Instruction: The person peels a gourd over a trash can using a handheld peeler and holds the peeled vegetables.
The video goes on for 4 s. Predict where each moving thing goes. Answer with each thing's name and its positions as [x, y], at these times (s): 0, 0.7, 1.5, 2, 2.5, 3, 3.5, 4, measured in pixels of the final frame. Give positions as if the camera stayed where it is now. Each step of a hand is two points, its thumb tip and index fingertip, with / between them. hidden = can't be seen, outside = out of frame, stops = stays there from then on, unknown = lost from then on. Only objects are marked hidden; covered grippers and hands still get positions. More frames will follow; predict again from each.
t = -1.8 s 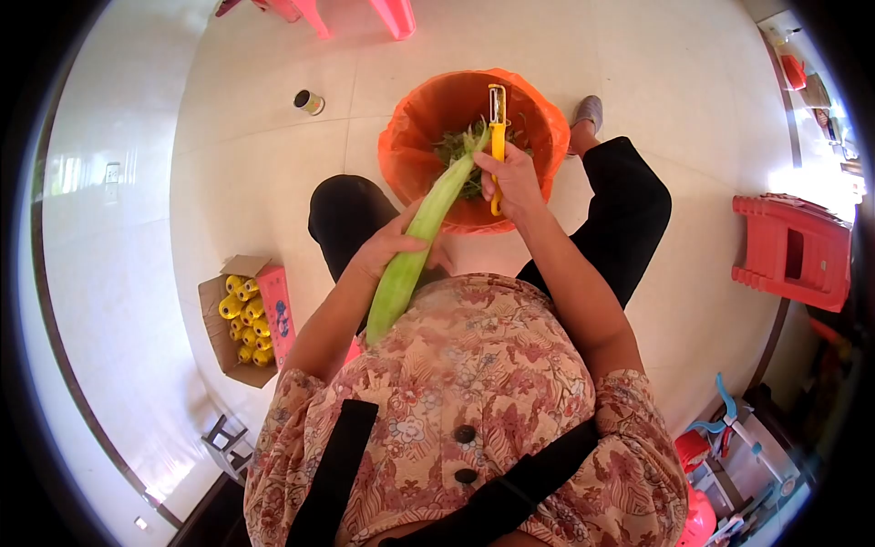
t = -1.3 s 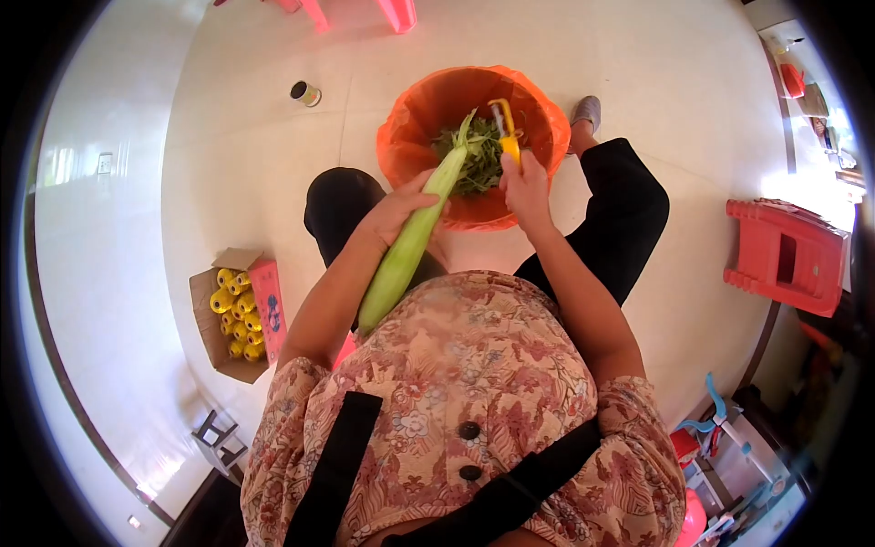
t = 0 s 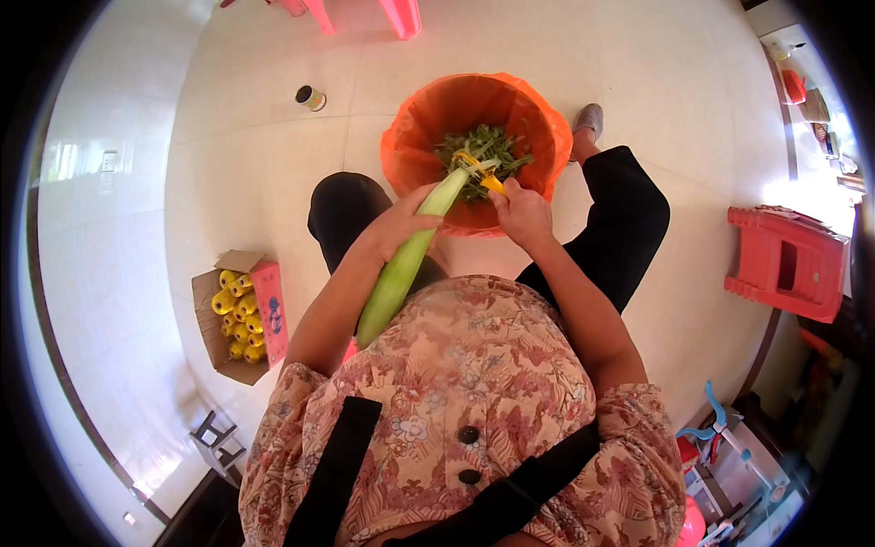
yellow handheld peeler: [489, 181] [496, 174] [479, 185] [459, 207] [492, 181] [469, 191] [456, 203] [483, 173]
left hand: [441, 220]/[446, 185] [441, 221]/[436, 185] [435, 217]/[424, 171] [438, 216]/[428, 182] [440, 220]/[433, 182] [437, 220]/[434, 176] [434, 220]/[426, 177] [440, 216]/[434, 167]
right hand: [493, 194]/[508, 196] [494, 187]/[508, 190] [480, 198]/[491, 206] [465, 219]/[481, 224] [491, 192]/[504, 199] [471, 205]/[488, 210] [460, 215]/[476, 220] [484, 182]/[496, 194]

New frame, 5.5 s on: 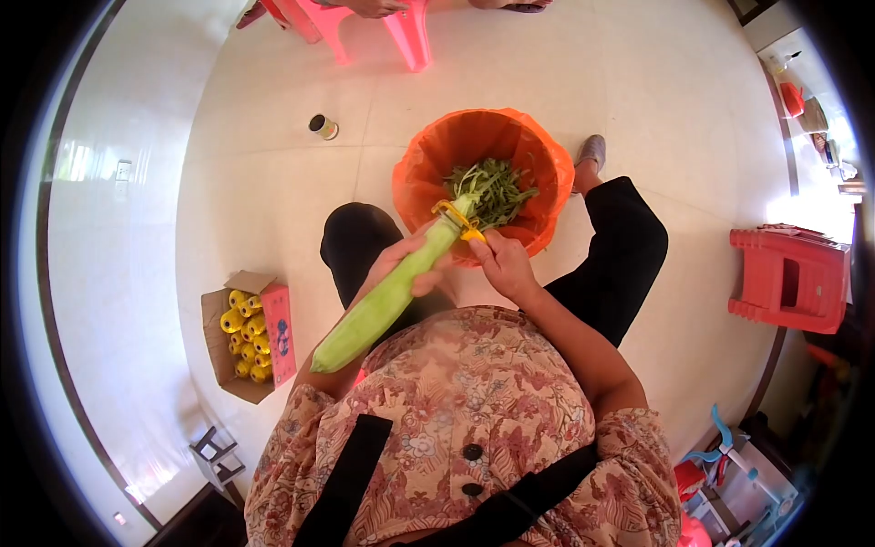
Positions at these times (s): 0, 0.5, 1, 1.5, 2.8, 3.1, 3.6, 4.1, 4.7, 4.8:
long pale green gourd: [391, 291] [396, 292] [405, 299] [395, 288] [393, 297] [396, 294] [407, 302] [422, 293] stops
yellow handheld peeler: [470, 231] [512, 193] [500, 182] [510, 193] [488, 223] [525, 196] [501, 180] [493, 182] [493, 226] [496, 220]
left hand: [421, 238]/[447, 224] [423, 241]/[454, 225] [447, 264]/[469, 239] [442, 249]/[462, 218] [423, 254]/[454, 217] [423, 252]/[456, 214] [448, 256]/[474, 225] [466, 255]/[481, 223] [467, 248]/[475, 217] [464, 248]/[471, 213]
right hand: [473, 243]/[484, 248] [504, 204]/[504, 216] [481, 205]/[485, 202] [506, 208]/[517, 214] [488, 232]/[504, 235] [513, 207]/[517, 220] [487, 209]/[489, 206] [481, 203]/[489, 204] [499, 238]/[512, 236] [501, 232]/[514, 230]

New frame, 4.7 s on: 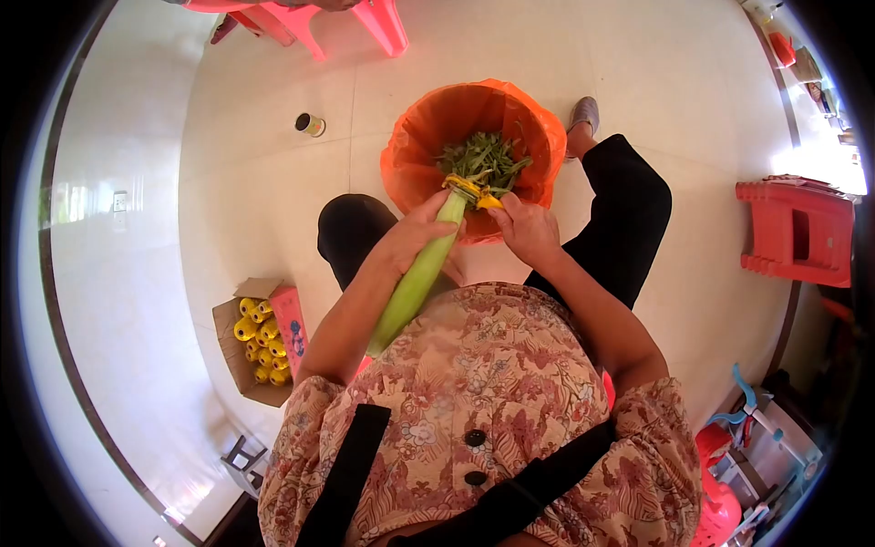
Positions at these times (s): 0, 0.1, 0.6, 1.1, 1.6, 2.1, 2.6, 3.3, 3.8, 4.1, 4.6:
long pale green gourd: [417, 273] [419, 271] [414, 273] [412, 266] [420, 273] [412, 269] [409, 270] [404, 269] [384, 262] [369, 237] [425, 195]
yellow handheld peeler: [485, 200] [487, 193] [471, 204] [487, 177] [463, 171] [489, 158] [471, 196] [478, 194] [513, 227] [501, 201] [486, 192]
left hand: [458, 225]/[464, 192] [455, 225]/[460, 189] [446, 225]/[449, 188] [441, 219]/[450, 190] [461, 225]/[466, 205] [440, 222]/[457, 200] [452, 223]/[449, 205] [437, 224]/[421, 198] [413, 204]/[402, 170] [396, 184]/[390, 128] [378, 119]/[369, 88]
right hand: [493, 211]/[506, 208] [494, 205]/[507, 202] [477, 217]/[492, 218] [483, 199]/[489, 204] [472, 194]/[485, 178] [484, 177]/[503, 166] [476, 211]/[495, 215] [475, 209]/[490, 217] [510, 235]/[523, 238] [482, 216]/[487, 216] [477, 233]/[442, 207]

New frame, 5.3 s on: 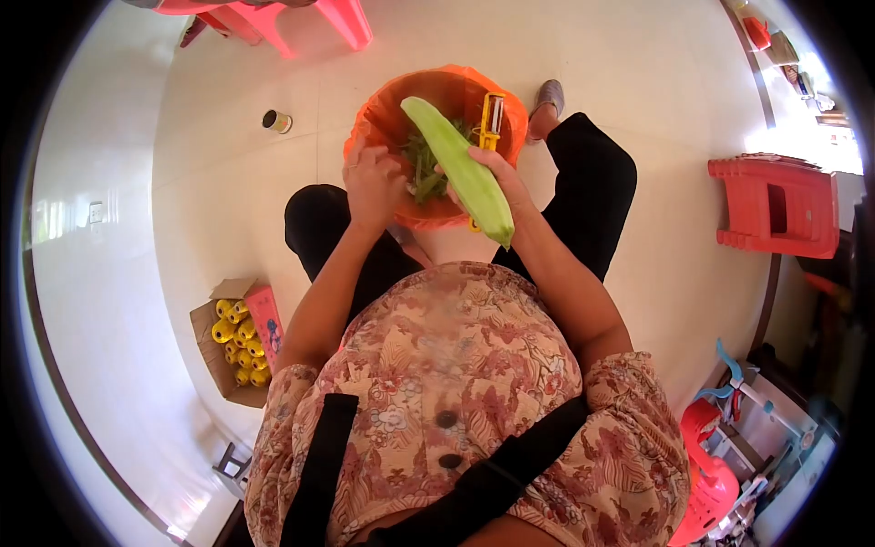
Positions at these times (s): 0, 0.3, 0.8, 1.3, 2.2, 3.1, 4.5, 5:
long pale green gourd: [459, 167] [437, 189] [405, 193] [367, 229] [364, 250] [363, 242] [368, 250] [370, 248]
yellow handheld peeler: [488, 144] [455, 149] [477, 146] [452, 158] [423, 187] [449, 174] [433, 186] [431, 186]
left hand: [398, 180]/[393, 150] [431, 198]/[464, 162] [403, 217]/[416, 157] [390, 209]/[395, 179] [390, 226]/[386, 194] [390, 234]/[374, 185] [398, 229]/[395, 199] [391, 217]/[399, 201]
right hand: [473, 145]/[440, 164] [442, 157]/[419, 167] [468, 130]/[435, 157] [450, 172]/[459, 180] [429, 194]/[444, 190] [447, 179]/[457, 181] [433, 199]/[450, 200] [434, 197]/[451, 199]

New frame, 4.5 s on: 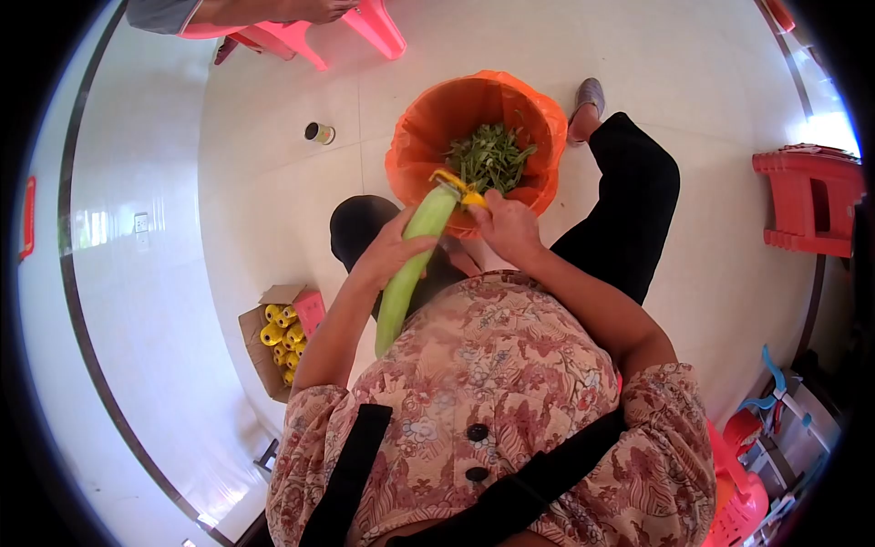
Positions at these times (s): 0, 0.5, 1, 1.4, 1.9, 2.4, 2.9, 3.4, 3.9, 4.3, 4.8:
long pale green gourd: [409, 263] [410, 261] [411, 262] [407, 266] [406, 264] [409, 268] [426, 269] [411, 273] [405, 268] [407, 274] [413, 268]
yellow handheld peeler: [472, 197] [470, 197] [470, 191] [474, 192] [471, 190] [473, 193] [479, 169] [469, 207] [486, 182] [474, 191] [477, 189]
left hand: [437, 242]/[435, 211] [430, 231]/[438, 213] [427, 230]/[433, 222] [413, 229]/[433, 232] [415, 228]/[431, 226] [423, 234]/[436, 225] [427, 246]/[446, 230] [436, 234]/[444, 205] [422, 224]/[438, 202] [428, 225]/[445, 213] [426, 216]/[449, 217]
right hand: [473, 210]/[490, 210] [473, 208]/[491, 210] [472, 201]/[480, 209] [475, 203]/[490, 203] [475, 195]/[480, 213] [474, 202]/[490, 200] [461, 191]/[458, 185] [475, 215]/[493, 213] [482, 180]/[486, 203] [472, 196]/[491, 198] [482, 185]/[488, 210]

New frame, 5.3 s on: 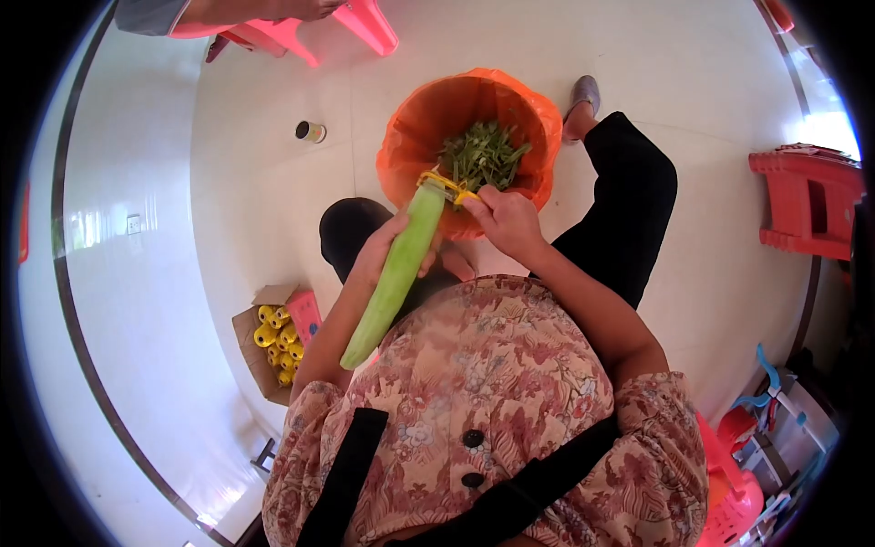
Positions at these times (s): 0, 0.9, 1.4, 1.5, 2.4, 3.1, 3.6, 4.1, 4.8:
long pale green gourd: [398, 273] [397, 271] [397, 268] [399, 265] [361, 256] [382, 257] [403, 262] [390, 270] [325, 250]
yellow handheld peeler: [462, 197] [467, 170] [451, 186] [457, 182] [506, 172] [468, 182] [467, 170] [498, 151] [509, 177]
left hand: [403, 214]/[434, 219] [428, 255]/[432, 199] [432, 261]/[444, 204] [430, 260]/[443, 203] [339, 202]/[383, 210] [358, 206]/[419, 209] [386, 222]/[441, 239] [373, 237]/[427, 248] [285, 191]/[327, 185]
right hand: [467, 202]/[488, 208] [457, 192]/[467, 197] [457, 214]/[463, 208] [456, 212]/[460, 210] [518, 197]/[520, 172] [478, 198]/[479, 185] [451, 197]/[461, 190] [477, 181]/[482, 179] [489, 200]/[498, 205]

